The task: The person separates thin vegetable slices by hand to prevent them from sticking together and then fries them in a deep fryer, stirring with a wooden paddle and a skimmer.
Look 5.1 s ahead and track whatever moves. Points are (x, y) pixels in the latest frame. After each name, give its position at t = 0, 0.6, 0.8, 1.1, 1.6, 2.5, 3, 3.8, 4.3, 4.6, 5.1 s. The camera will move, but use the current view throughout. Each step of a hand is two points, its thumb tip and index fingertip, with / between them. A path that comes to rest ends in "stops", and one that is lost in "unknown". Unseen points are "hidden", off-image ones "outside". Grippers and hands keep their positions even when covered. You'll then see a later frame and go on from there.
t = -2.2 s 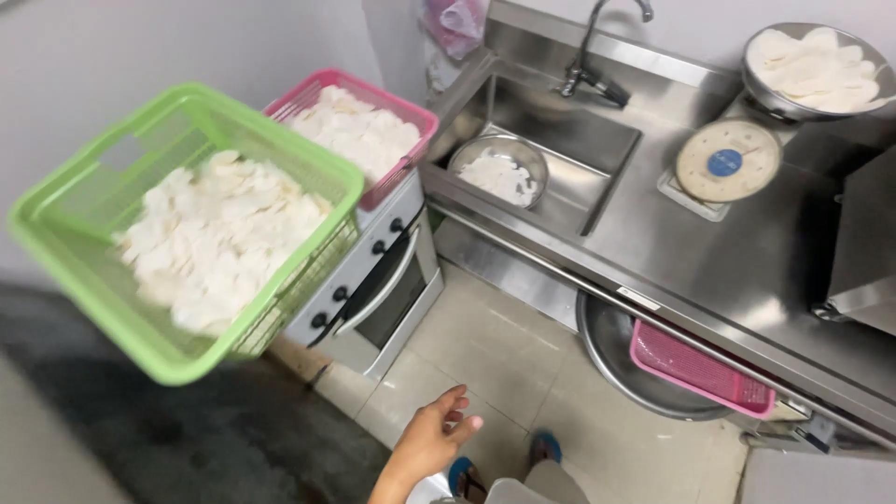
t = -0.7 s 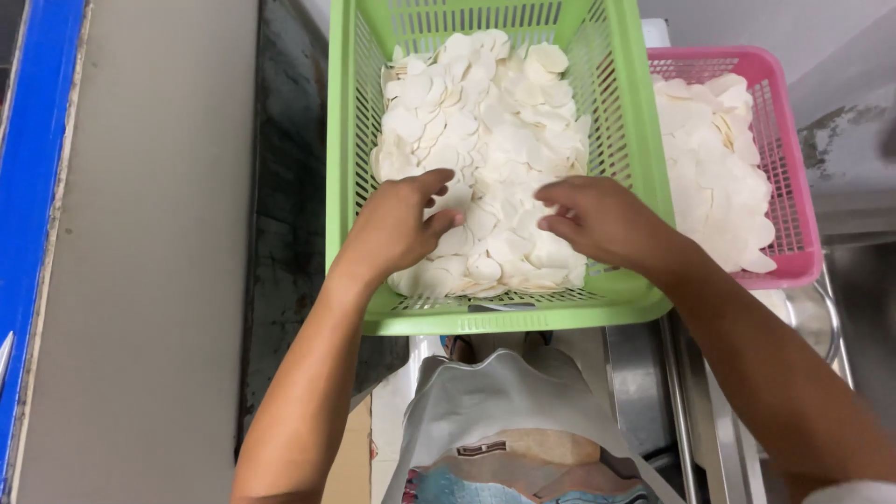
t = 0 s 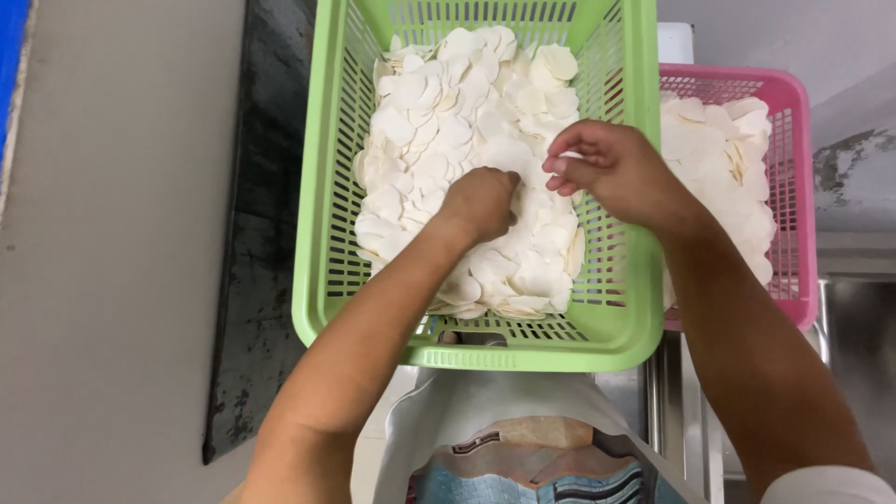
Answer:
bunch of white vegetable slices: hidden (555, 182) (557, 194) (571, 197) (681, 187) (879, 382) hidden hidden hidden hidden hidden
left hand: (508, 216)/(514, 182) (549, 199)/(551, 183) (559, 222)/(556, 194) (566, 208)/(569, 193) (666, 191)/(666, 185) outside (512, 161)/(514, 168) (437, 252)/(432, 233) (440, 262)/(440, 234) (451, 273)/(445, 240) (443, 242)/(466, 234)
right hand: (560, 167)/(551, 155) (607, 203)/(601, 192) (571, 206)/(573, 197) (575, 207)/(575, 189) (786, 270)/(797, 257) (892, 377)/outside (885, 363)/outside (489, 229)/(478, 204) (490, 216)/(486, 208) (622, 171)/(619, 166) (849, 343)/(851, 335)

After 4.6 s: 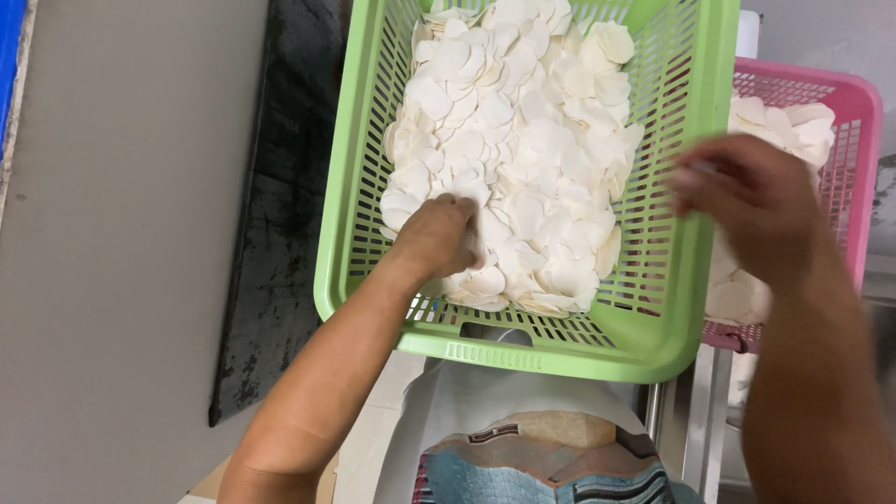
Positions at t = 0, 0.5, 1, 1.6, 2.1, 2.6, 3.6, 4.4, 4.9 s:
bunch of white vegetable slices: hidden hidden (550, 221) (543, 207) (567, 210) (712, 185) hidden hidden hidden
left hand: (474, 265)/(470, 229) (468, 231)/(491, 225) (536, 217)/(535, 203) (526, 214)/(533, 197) (556, 236)/(543, 193) (726, 200)/(726, 173) (663, 173)/(650, 130) (445, 255)/(475, 207) (687, 209)/(659, 181)
right hand: (678, 179)/(675, 172) (865, 370)/(868, 362) (579, 249)/(578, 198) (559, 218)/(559, 186) (567, 215)/(565, 179) (832, 211)/(842, 203) (752, 256)/(758, 241) (778, 262)/(794, 250) (651, 249)/(691, 193)

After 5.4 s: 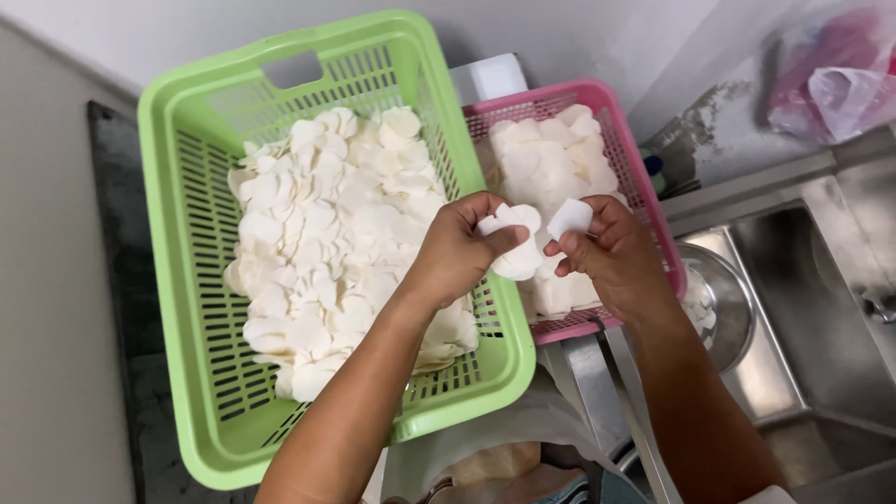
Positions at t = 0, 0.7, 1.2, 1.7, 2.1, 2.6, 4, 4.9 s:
bunch of white vegetable slices: (515, 241) (634, 266) (663, 267) (609, 255) (592, 253) (620, 236) hidden hidden
left hand: (528, 236)/(523, 223) (626, 265)/(626, 261) (653, 270)/(643, 271) (599, 252)/(598, 240) (589, 255)/(592, 234) (615, 250)/(610, 247) (582, 282)/(601, 227) (405, 347)/(405, 295)
right hand: (560, 236)/(567, 211) (646, 244)/(648, 237) (730, 283)/(726, 273) (621, 267)/(629, 224) (628, 260)/(645, 229) (622, 241)/(610, 263) (618, 280)/(623, 271) (653, 271)/(655, 262)

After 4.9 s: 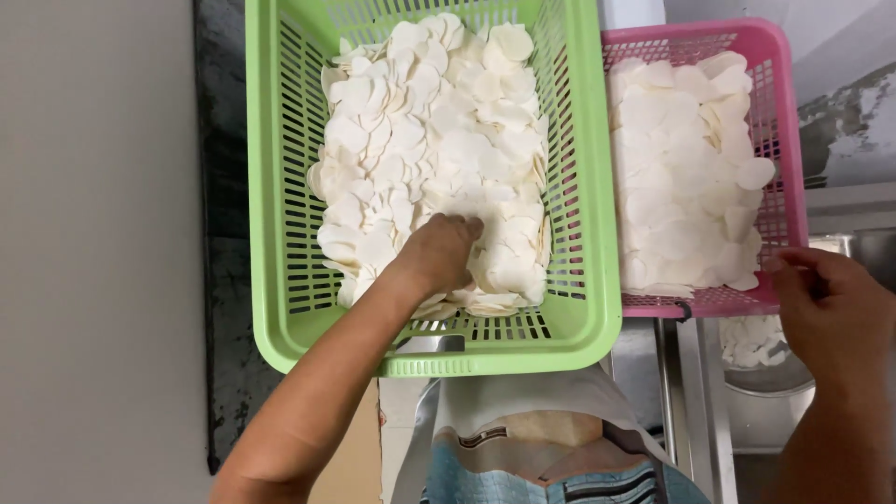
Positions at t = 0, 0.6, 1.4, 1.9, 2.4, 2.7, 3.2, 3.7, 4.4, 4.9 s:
bunch of white vegetable slices: hidden (506, 220) (697, 206) (730, 230) (730, 223) (741, 236) hidden hidden hidden hidden
left hand: (469, 285)/(478, 232) (515, 245)/(478, 224) (698, 196)/(708, 198) (730, 254)/(739, 243) (731, 238)/(751, 239) (740, 251)/(746, 251) (701, 223)/(704, 219) (615, 192)/(612, 165) (480, 311)/(501, 273) (569, 212)/(562, 203)
right hand: (776, 263)/(781, 254) (735, 271)/(742, 254) (812, 267)/(805, 261) (751, 241)/(758, 234) (802, 274)/(801, 258) (778, 261)/(776, 251) (801, 235)/(798, 223) (664, 236)/(670, 231) (817, 307)/(799, 290) (698, 282)/(696, 254)

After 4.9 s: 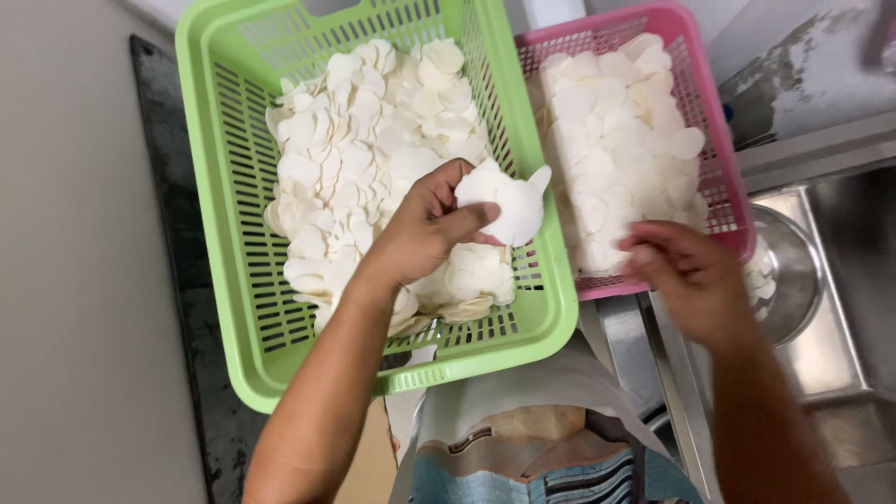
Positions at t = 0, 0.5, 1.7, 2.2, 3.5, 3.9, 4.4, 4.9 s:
bunch of white vegetable slices: (503, 203) (582, 170) (618, 153) (615, 155) (614, 166) (625, 175) (606, 167) (623, 179)
left hand: (497, 211)/(489, 204) (603, 179)/(599, 153) (630, 147)/(619, 149) (626, 147)/(615, 149) (625, 173)/(628, 154) (635, 170)/(640, 162) (612, 176)/(625, 161) (625, 199)/(608, 185)
right hand: (638, 255)/(632, 229) (624, 183)/(630, 171) (695, 155)/(684, 188) (681, 161)/(700, 158) (695, 174)/(691, 158) (662, 180)/(658, 172) (667, 196)/(667, 179) (816, 280)/(824, 272)

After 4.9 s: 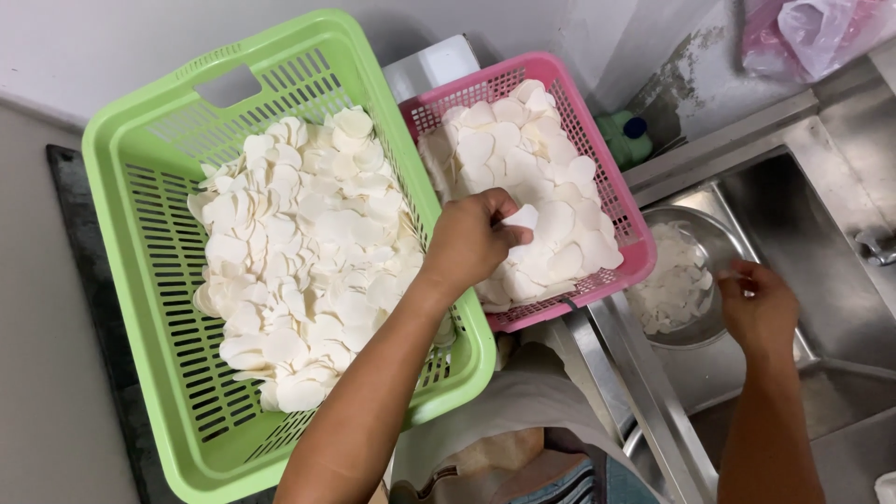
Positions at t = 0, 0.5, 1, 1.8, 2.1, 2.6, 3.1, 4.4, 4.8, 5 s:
bunch of white vegetable slices: hidden hidden hidden hidden hidden (317, 330) (448, 249) (496, 219) (471, 208) (489, 215)
left hand: (527, 236)/(509, 226) (394, 219)/(379, 194) (300, 346)/(293, 320) (316, 352)/(323, 322) (372, 393)/(349, 386) (309, 325)/(309, 331) (453, 265)/(449, 237) (522, 235)/(500, 201) (482, 207)/(472, 194) (510, 216)/(487, 197)
right hand: (725, 276)/(732, 267) (683, 247)/(686, 237) (586, 180)/(566, 151) (620, 240)/(619, 227) (598, 252)/(600, 236) (555, 254)/(555, 235) (458, 247)/(462, 226) (615, 212)/(620, 189) (548, 217)/(562, 183) (515, 241)/(521, 213)

